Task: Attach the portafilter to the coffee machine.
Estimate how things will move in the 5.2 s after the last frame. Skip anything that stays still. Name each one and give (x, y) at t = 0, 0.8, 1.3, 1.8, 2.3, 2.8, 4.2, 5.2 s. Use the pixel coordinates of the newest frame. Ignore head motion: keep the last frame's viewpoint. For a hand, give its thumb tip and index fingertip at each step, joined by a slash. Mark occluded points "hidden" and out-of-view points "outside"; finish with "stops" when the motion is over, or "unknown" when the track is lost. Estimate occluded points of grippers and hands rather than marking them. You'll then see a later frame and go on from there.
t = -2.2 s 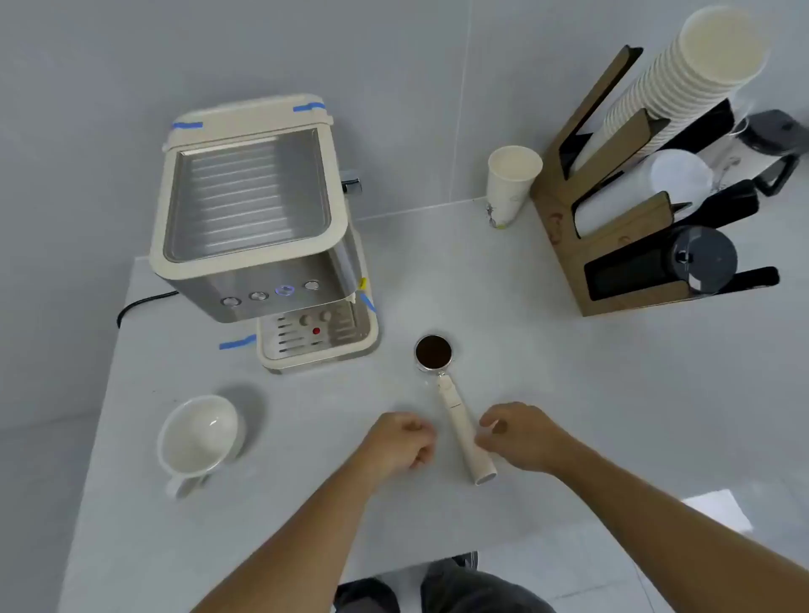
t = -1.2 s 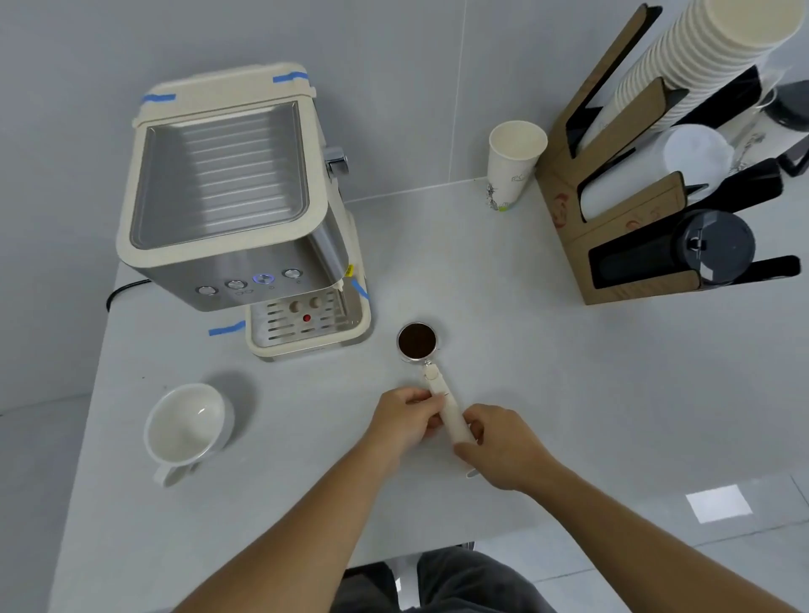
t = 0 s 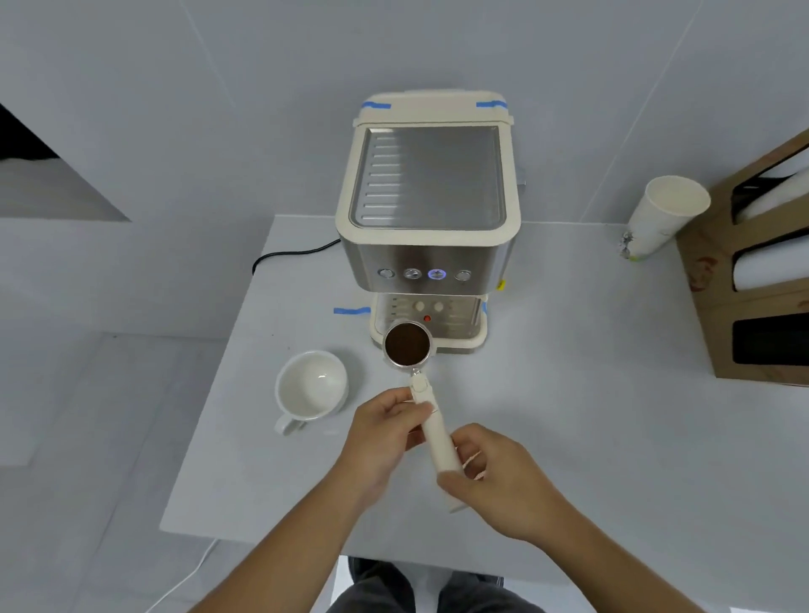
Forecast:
cream-handled portafilter: (427, 406) (415, 399) (424, 374) (422, 350) (417, 330) (408, 318) (355, 304) (365, 309)
left hand: (429, 407)/(433, 398) (415, 396)/(423, 391) (395, 323)/(404, 309) (433, 202)/(431, 201) (449, 201)/(462, 157) stops
right hand: (440, 469)/(441, 448) (411, 466)/(404, 442) (415, 432)/(410, 416) (405, 404)/(405, 384) (394, 382)/(395, 362) (383, 353)/(383, 329) (325, 302)/(341, 296) (330, 313)/(346, 296)

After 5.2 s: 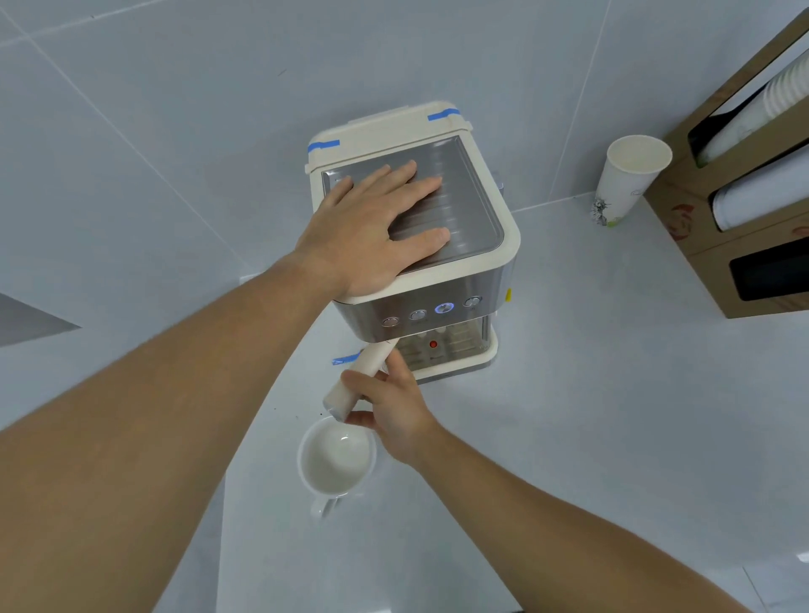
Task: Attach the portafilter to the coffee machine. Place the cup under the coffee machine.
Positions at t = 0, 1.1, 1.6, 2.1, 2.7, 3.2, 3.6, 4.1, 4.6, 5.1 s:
cream-handled portafilter: (373, 359) (435, 356) stops
left hand: (442, 228)/(437, 173) (440, 230)/(438, 178) (440, 231)/(438, 179) (440, 230)/(435, 178) (393, 247)/(397, 233) (279, 424)/(297, 423) (271, 495)/(284, 492) (296, 494)/(308, 486) (305, 480)/(316, 466) (307, 475)/(316, 462)
right hand: (339, 376)/(348, 352) (419, 407)/(416, 378) (426, 409)/(423, 379) (423, 402)/(427, 386) (469, 409)/(457, 399) (470, 471)/(461, 460) (419, 483)/(412, 474) (379, 456)/(382, 451) (359, 456)/(349, 443) (367, 454)/(360, 441)

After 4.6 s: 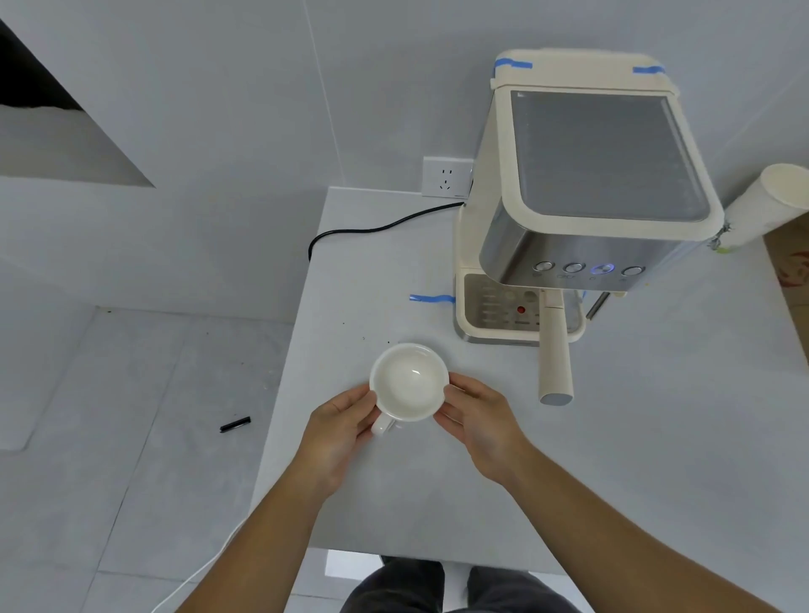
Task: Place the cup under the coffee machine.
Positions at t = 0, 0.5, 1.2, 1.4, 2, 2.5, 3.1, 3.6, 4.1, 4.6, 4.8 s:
white ceramic cup: (408, 382) (413, 382) (499, 381) (521, 376) (539, 336) (537, 313) (532, 309) (536, 303) stops
left hand: (376, 396)/(386, 386) (381, 391)/(387, 382) (463, 385)/(470, 377) (484, 380)/(489, 373) (500, 344)/(507, 344) (498, 313)/(500, 316) (493, 331)/(491, 340) (489, 321)/(483, 326) (492, 316)/(485, 321) (483, 316)/(488, 323) (486, 330)/(494, 339)
right hand: (437, 390)/(433, 374) (446, 390)/(438, 376) (533, 402)/(519, 388) (556, 392)/(542, 377) (571, 360)/(565, 348) (563, 338)/(564, 322) (555, 334)/(557, 324) (563, 328)/(550, 320) (589, 318)/(558, 313) (597, 323)/(565, 320) (609, 324)/(573, 319)

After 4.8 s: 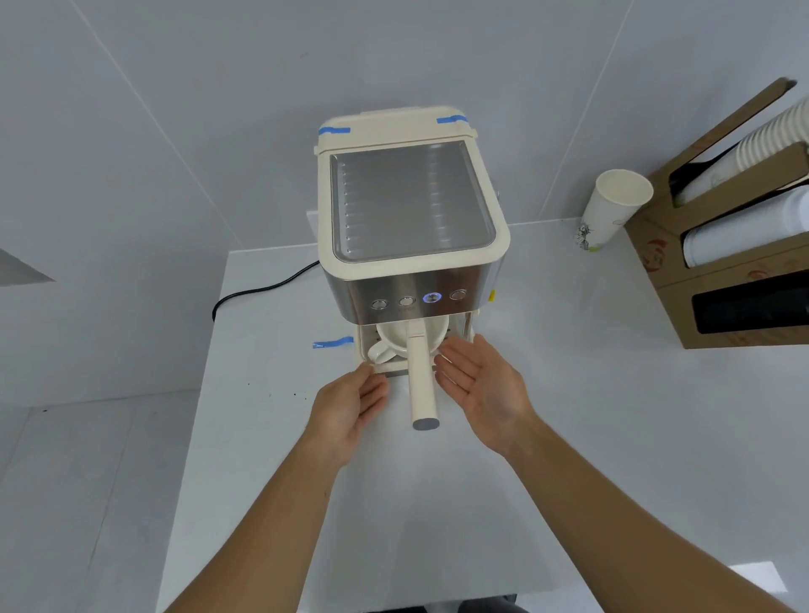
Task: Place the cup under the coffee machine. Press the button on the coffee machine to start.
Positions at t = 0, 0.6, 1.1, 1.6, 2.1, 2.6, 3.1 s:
left hand: (369, 367)/(380, 373) (341, 345)/(357, 333) (369, 281)/(375, 238) (380, 282)/(383, 225) (381, 280)/(383, 227) (380, 281)/(382, 223) (381, 281)/(385, 220)
right hand: (471, 341)/(446, 341) (507, 278)/(492, 266) (451, 259)/(444, 253) (436, 300)/(430, 239) (435, 295)/(429, 237) (441, 262)/(430, 234) (448, 255)/(431, 223)

